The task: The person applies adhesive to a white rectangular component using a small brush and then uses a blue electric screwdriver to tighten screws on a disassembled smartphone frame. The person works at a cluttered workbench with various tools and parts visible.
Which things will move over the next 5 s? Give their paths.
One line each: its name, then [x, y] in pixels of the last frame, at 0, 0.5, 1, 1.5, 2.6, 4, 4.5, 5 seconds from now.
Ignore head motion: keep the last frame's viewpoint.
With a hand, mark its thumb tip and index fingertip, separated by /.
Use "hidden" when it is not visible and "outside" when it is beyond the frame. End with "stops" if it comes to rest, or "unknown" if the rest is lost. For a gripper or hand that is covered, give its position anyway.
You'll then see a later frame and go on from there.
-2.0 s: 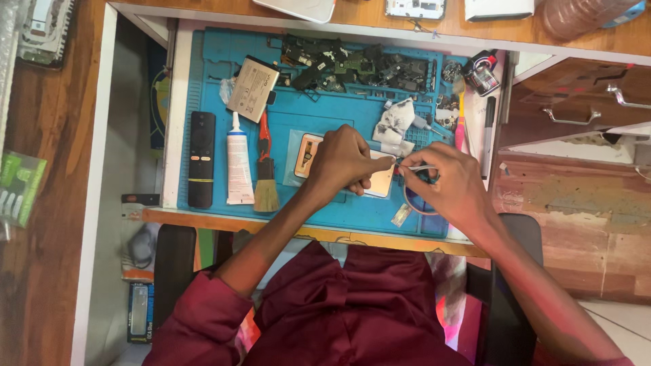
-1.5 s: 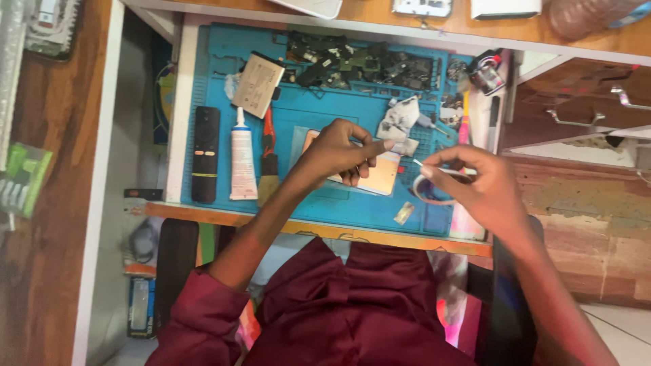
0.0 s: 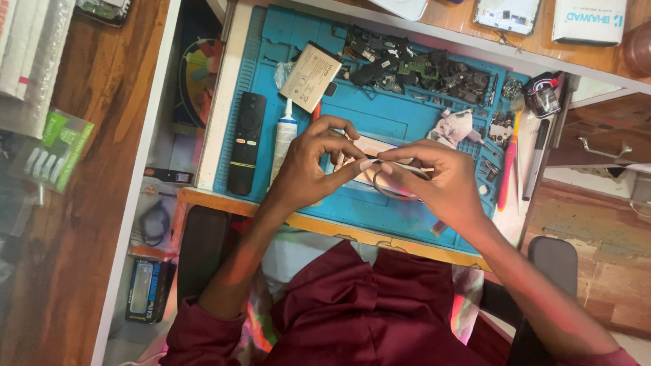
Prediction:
roll of thin adhesive tape: [398, 181] [401, 180] [396, 185] [397, 186] [399, 187] [424, 194] stops
left hand: [366, 167]/[363, 159] [357, 159]/[348, 153] [358, 178]/[357, 141] [358, 179]/[356, 140] [357, 177]/[356, 151] [361, 179]/[359, 155] stops
right hand: [387, 169]/[385, 154] [389, 169]/[384, 156] [379, 162]/[381, 152] [382, 161]/[385, 151] [382, 163]/[385, 152] [408, 186]/[400, 171] stops

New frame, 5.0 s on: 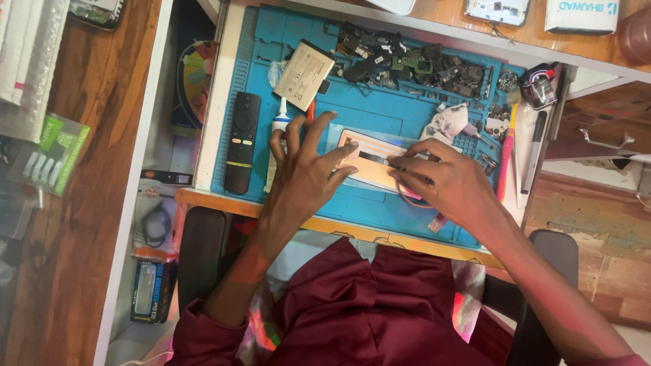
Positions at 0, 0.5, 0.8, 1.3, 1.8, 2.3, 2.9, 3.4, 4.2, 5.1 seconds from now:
roll of thin adhesive tape: [418, 187] [418, 187] [419, 188] [425, 191] [443, 200] [442, 200] [456, 197] [456, 198] [462, 192] [466, 201]
left hand: [353, 176]/[354, 150] [375, 184]/[366, 155] [364, 173]/[361, 152] [362, 174]/[364, 152] [362, 174]/[362, 153] [362, 172]/[364, 151] [389, 191]/[390, 159] [394, 191]/[406, 157] [388, 187]/[390, 152] [424, 169]/[403, 171]
right hand: [397, 179]/[393, 164] [397, 178]/[392, 164] [397, 179]/[389, 163] [405, 186]/[393, 168] [421, 183]/[411, 168] [419, 185]/[411, 168] [431, 184]/[429, 165] [433, 186]/[426, 166] [446, 188]/[428, 166] [449, 173]/[448, 160]

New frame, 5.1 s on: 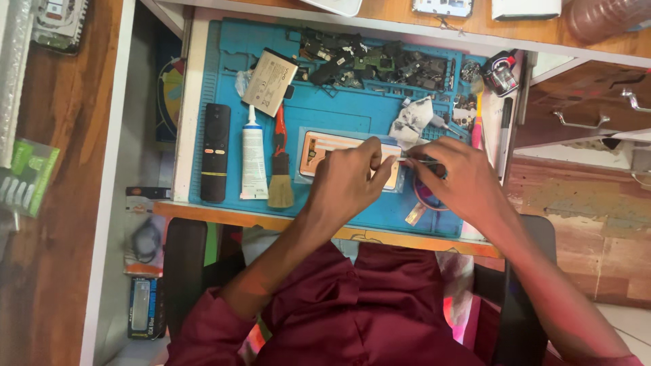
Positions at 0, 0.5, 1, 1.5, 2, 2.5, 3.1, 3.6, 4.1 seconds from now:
roll of thin adhesive tape: [432, 191] [434, 192] [432, 194] [446, 182] [445, 187] [412, 200] [403, 199] [401, 197] [408, 204]
left hand: [390, 163]/[371, 167] [393, 159]/[381, 174] [395, 159]/[383, 169] [397, 159]/[382, 168] [456, 304]/[454, 310] [411, 225]/[408, 209] [433, 237]/[431, 225] [439, 301]/[431, 279] [461, 328]/[456, 311]
right hand: [414, 165]/[413, 153] [414, 168]/[416, 159] [413, 174]/[414, 164] [428, 172]/[430, 163] [438, 178]/[433, 167] [402, 193]/[400, 177] [390, 192]/[392, 178] [389, 190]/[390, 173] [398, 189]/[397, 174]

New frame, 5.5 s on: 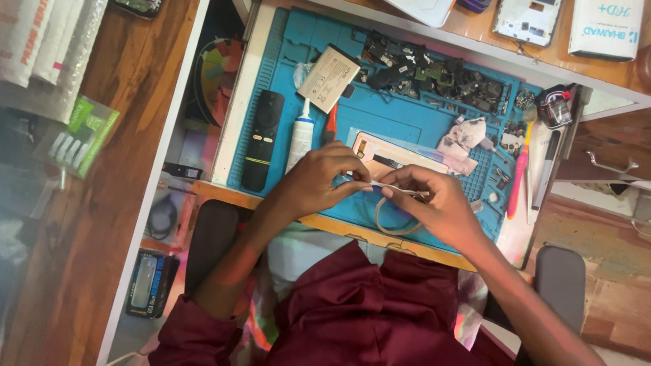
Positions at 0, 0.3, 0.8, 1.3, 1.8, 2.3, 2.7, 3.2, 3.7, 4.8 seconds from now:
roll of thin adhesive tape: [399, 213] [402, 203] [401, 201] [398, 199] [398, 200] [398, 200] [396, 199] [397, 199] [398, 199] [413, 202]
left hand: [369, 192]/[366, 180] [366, 186]/[362, 178] [349, 162]/[348, 152] [356, 177]/[356, 168] [356, 177]/[361, 166] [356, 176]/[361, 165] [358, 175]/[364, 165] [358, 178]/[361, 168] [359, 176]/[370, 161] [357, 171]/[364, 157]
right hand: [387, 194]/[384, 185] [391, 191]/[392, 167] [383, 174]/[388, 159] [382, 171]/[389, 159] [384, 173]/[391, 162] [383, 170]/[390, 160] [381, 171]/[387, 159] [381, 171]/[387, 159] [382, 172]/[388, 160] [396, 188]/[391, 172]

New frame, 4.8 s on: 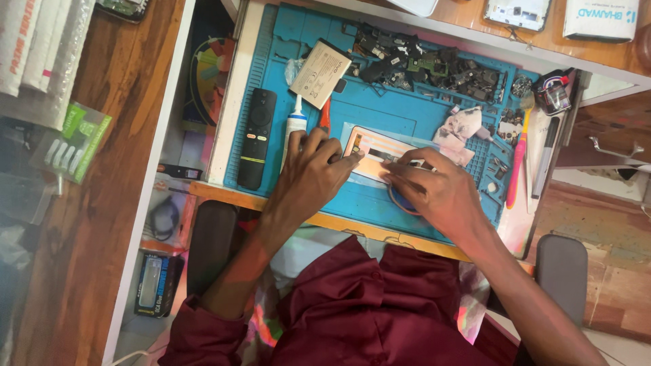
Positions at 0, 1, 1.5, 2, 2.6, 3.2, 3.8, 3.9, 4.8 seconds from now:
roll of thin adhesive tape: [409, 195] [409, 196] [425, 202] [429, 204] [427, 207] [452, 207] stops
left hand: [352, 167]/[359, 152] [354, 169]/[365, 155] [360, 175]/[373, 161] [357, 174]/[371, 161] [380, 195]/[385, 167] [378, 192]/[383, 164] [378, 190]/[385, 163] [378, 190]/[385, 162] [393, 198]/[411, 168]
right hand: [392, 182]/[385, 167] [389, 180]/[384, 166] [403, 185]/[398, 169] [409, 189]/[400, 172] [408, 189]/[399, 174] [434, 197]/[419, 184] [433, 196]/[421, 180] stops

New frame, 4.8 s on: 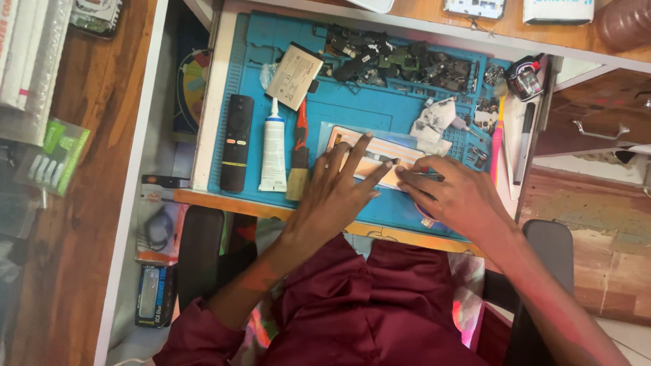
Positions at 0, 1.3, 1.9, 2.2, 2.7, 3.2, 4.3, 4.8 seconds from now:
roll of thin adhesive tape: [433, 202] [453, 208] [455, 209] [459, 210] [458, 211] [458, 211] [459, 211] [463, 214]
left hand: [376, 195]/[389, 163] [373, 190]/[391, 161] [378, 192]/[374, 162] [410, 190]/[385, 197] [420, 177]/[403, 203] [422, 175]/[405, 196] [419, 175]/[403, 194] [417, 173]/[402, 196]
right hand: [410, 190]/[400, 174] [433, 198]/[422, 181] [432, 194]/[423, 180] [442, 180]/[445, 169] [439, 185]/[442, 176] [438, 187]/[441, 178] [440, 191]/[441, 181] [444, 198]/[442, 188]

